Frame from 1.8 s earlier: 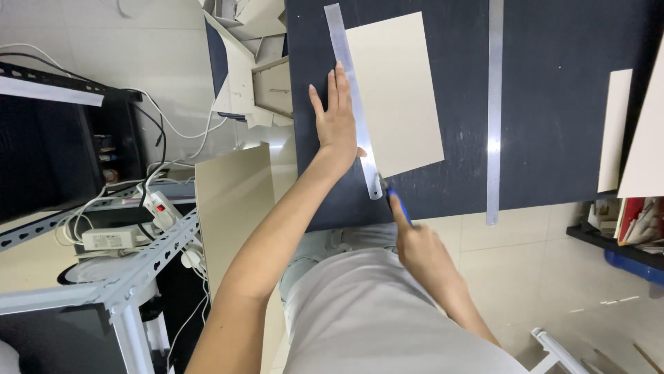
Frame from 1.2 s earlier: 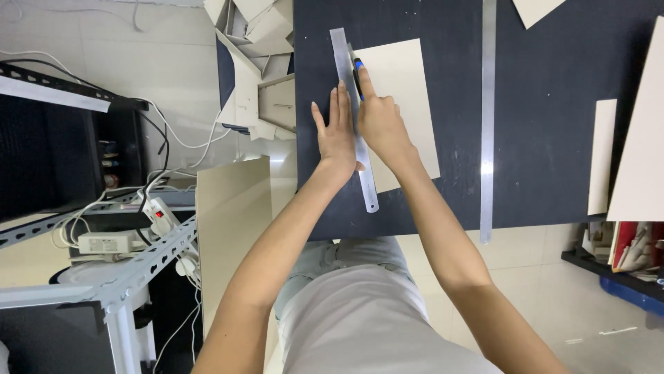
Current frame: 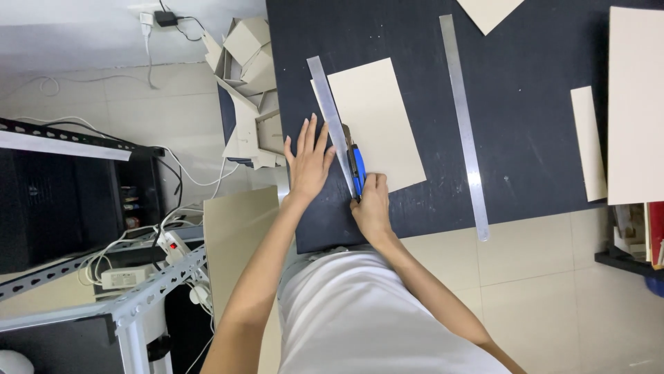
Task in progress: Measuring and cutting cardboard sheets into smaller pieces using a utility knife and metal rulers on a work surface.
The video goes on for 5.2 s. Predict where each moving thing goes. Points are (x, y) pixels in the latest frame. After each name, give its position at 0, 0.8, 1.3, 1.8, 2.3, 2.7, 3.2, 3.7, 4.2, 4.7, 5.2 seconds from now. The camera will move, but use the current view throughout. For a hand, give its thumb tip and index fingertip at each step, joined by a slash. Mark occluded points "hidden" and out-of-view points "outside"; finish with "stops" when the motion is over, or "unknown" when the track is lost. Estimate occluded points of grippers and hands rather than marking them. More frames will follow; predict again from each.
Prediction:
blue utility knife: (355, 164) (412, 159) (403, 161) (400, 160) (388, 178) (390, 180) (388, 179) (387, 178) (387, 179) (387, 180) (384, 124)
short steel ruler: (333, 125) (367, 135) (361, 143) (352, 130) (351, 129) (351, 129) (350, 128) (349, 127) (350, 129) stops
thin cardboard strip: hidden (279, 121) (476, 28) stops
left hand: (334, 147)/(326, 124) (276, 118)/(271, 124) (439, 5)/outside (361, 155)/(357, 109) (361, 157)/(356, 109) (358, 160)/(355, 110) (356, 164)/(355, 110) (356, 164)/(354, 109) (358, 159)/(345, 104) (360, 166)/(342, 103) (359, 167)/(341, 105)
right hand: (355, 202)/(364, 182) (384, 196)/(402, 180) (379, 194)/(391, 178) (376, 191)/(389, 180) (366, 207)/(388, 191) (365, 210)/(386, 192) (369, 209)/(381, 185) (369, 209)/(380, 184) (365, 208)/(383, 189) (365, 208)/(383, 189) (379, 147)/(385, 135)

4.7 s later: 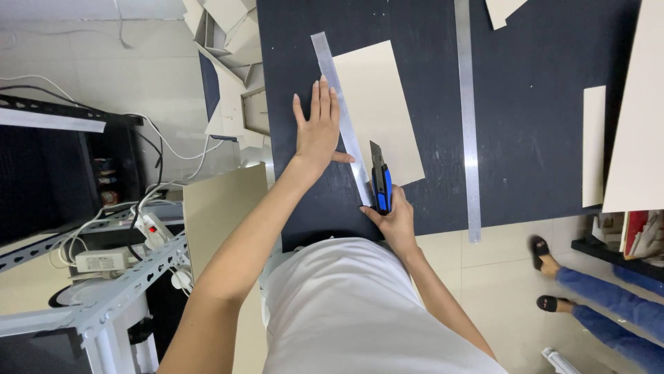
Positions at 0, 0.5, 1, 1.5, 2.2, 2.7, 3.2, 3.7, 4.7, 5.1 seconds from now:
blue utility knife: (381, 180) (380, 119) (349, 80) (396, 222) (353, 86) (405, 205) (349, 78) (395, 225) (425, 140) (457, 154)
short steel ruler: (344, 123) (345, 123) (346, 123) (349, 117) (348, 124) (348, 122) (348, 123) (347, 120) (322, 128) (330, 112)
thin cardboard strip: hidden hidden hidden hidden hidden hidden hidden hidden (313, 115) (302, 102)
left hand: (352, 161)/(334, 91) (351, 162)/(333, 93) (347, 155)/(336, 91) (354, 155)/(334, 85) (351, 158)/(337, 90) (351, 158)/(336, 89) (349, 160)/(336, 90) (351, 157)/(334, 87) (333, 144)/(311, 128) (315, 120)/(308, 117)
right hand: (357, 209)/(376, 188) (375, 144)/(382, 131) (356, 105)/(344, 74) (411, 252)/(401, 217) (361, 112)/(352, 83) (420, 229)/(404, 201) (357, 107)/(349, 77) (404, 254)/(393, 222) (411, 172)/(422, 164) (439, 185)/(457, 177)

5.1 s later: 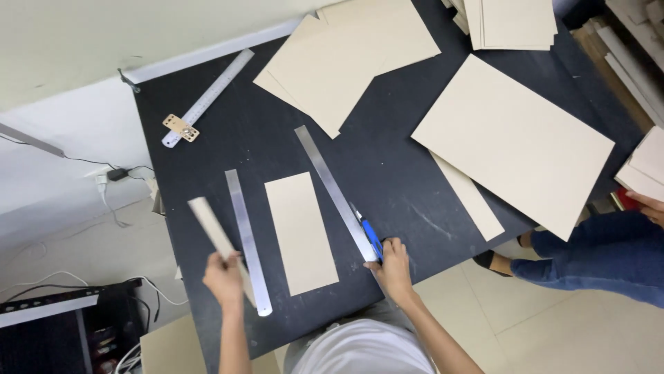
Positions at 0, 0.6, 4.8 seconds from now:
blue utility knife: (369, 234) (425, 229) (403, 235)
thin cardboard strip: (221, 245) (340, 87) (316, 111)
stack of cardboard pieces: hidden (553, 0) outside
left hand: (235, 255)/(231, 254) (309, 91)/(299, 64) unknown
right hand: (365, 266)/(379, 252) (422, 256)/(428, 247) outside

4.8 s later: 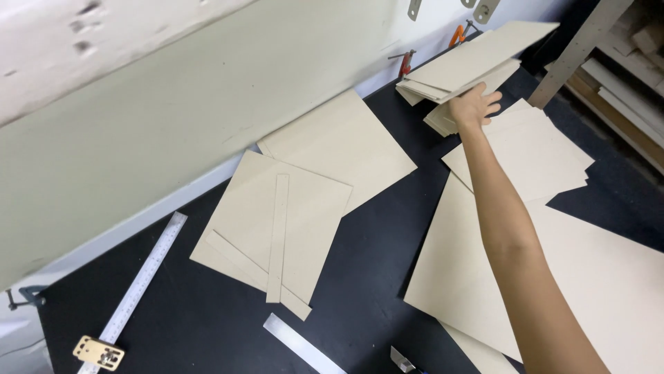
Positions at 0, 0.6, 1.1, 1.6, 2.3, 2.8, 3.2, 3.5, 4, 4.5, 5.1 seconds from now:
long steel ruler: (306, 348) (306, 348) (306, 348) (306, 348) (306, 348) (306, 348) (306, 348) (306, 348) (306, 348) (306, 348) outside
steel ruler with wooden stop: (135, 291) (135, 291) (135, 291) (135, 291) (135, 291) (135, 291) (135, 291) (135, 291) (137, 349) outside outside
narrow cardboard rectangle: hidden (475, 313) outside outside outside outside outside outside outside outside outside
stack of cardboard pieces: (477, 60) (401, 175) (401, 175) (401, 175) (401, 175) (401, 175) (401, 175) (401, 175) (401, 175) hidden hidden
right hand: (453, 94)/(480, 86) (471, 360)/(479, 323) outside outside outside outside outside outside outside outside outside

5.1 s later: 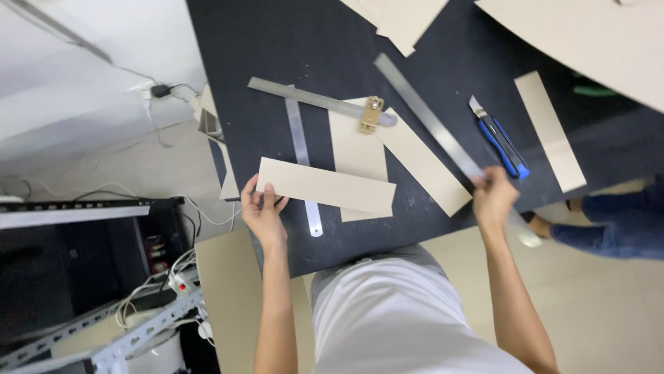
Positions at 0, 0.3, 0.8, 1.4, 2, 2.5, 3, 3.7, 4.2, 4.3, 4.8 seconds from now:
long steel ruler: (454, 149) (411, 174) (409, 183) (410, 183) (411, 185) (413, 186) (417, 186) (418, 183) (469, 153) stops
narrow cardboard rectangle: (327, 187) (343, 176) (347, 167) (344, 165) (346, 165) (345, 165) (345, 164) (344, 176) (368, 190) (369, 193) (515, 97)
narrow cardboard rectangle: (423, 162) (423, 162) (423, 162) (423, 162) (423, 162) (423, 162) (423, 162) (423, 162) (399, 165) (394, 168) (509, 78)
left hand: (268, 185)/(258, 176) (275, 174)/(267, 163) (265, 170)/(259, 157) (263, 171)/(259, 160) (262, 170)/(257, 162) (261, 169)/(254, 160) (259, 169)/(253, 159) (262, 168)/(258, 158) (302, 167)/(302, 161) (304, 161)/(305, 156) (454, 57)/(454, 49)
right hand: (477, 178)/(483, 175) (476, 200)/(473, 190) (460, 188)/(456, 184) (457, 187)/(454, 183) (460, 189)/(457, 186) (463, 191)/(460, 185) (466, 189)/(463, 185) (472, 189)/(474, 183) (414, 189)/(435, 162) (408, 199)/(425, 177) (523, 117)/(534, 102)

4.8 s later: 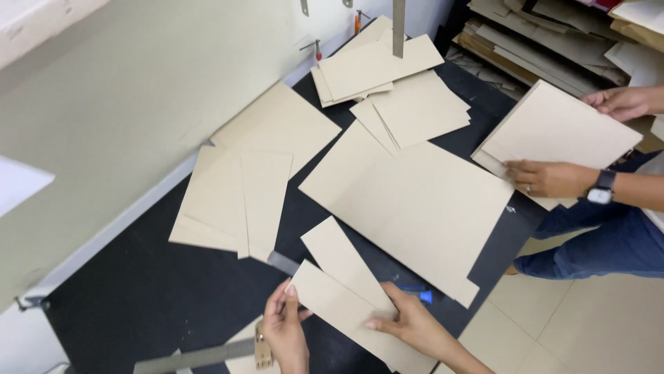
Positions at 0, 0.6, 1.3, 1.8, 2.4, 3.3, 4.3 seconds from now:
narrow cardboard rectangle: (348, 312) (372, 78) (367, 107) (436, 143) (415, 146) (411, 140) hidden
narrow cardboard rectangle: (348, 265) (385, 84) (386, 127) hidden hidden hidden hidden
stack of cardboard pieces: (373, 66) (373, 66) (357, 85) (381, 106) (381, 106) (383, 131) (396, 94)
left hand: (291, 292)/(289, 282) (324, 170)/(321, 159) (355, 133)/(343, 122) (366, 159)/(330, 143) (370, 152)/(351, 137) (351, 157)/(345, 147) (339, 106)/(334, 102)
right hand: (364, 322)/(370, 291) (386, 71)/(394, 73) (376, 80)/(392, 81) (447, 104)/(469, 97) (410, 141)/(439, 133) (412, 113)/(425, 94) (385, 128)/(408, 115)

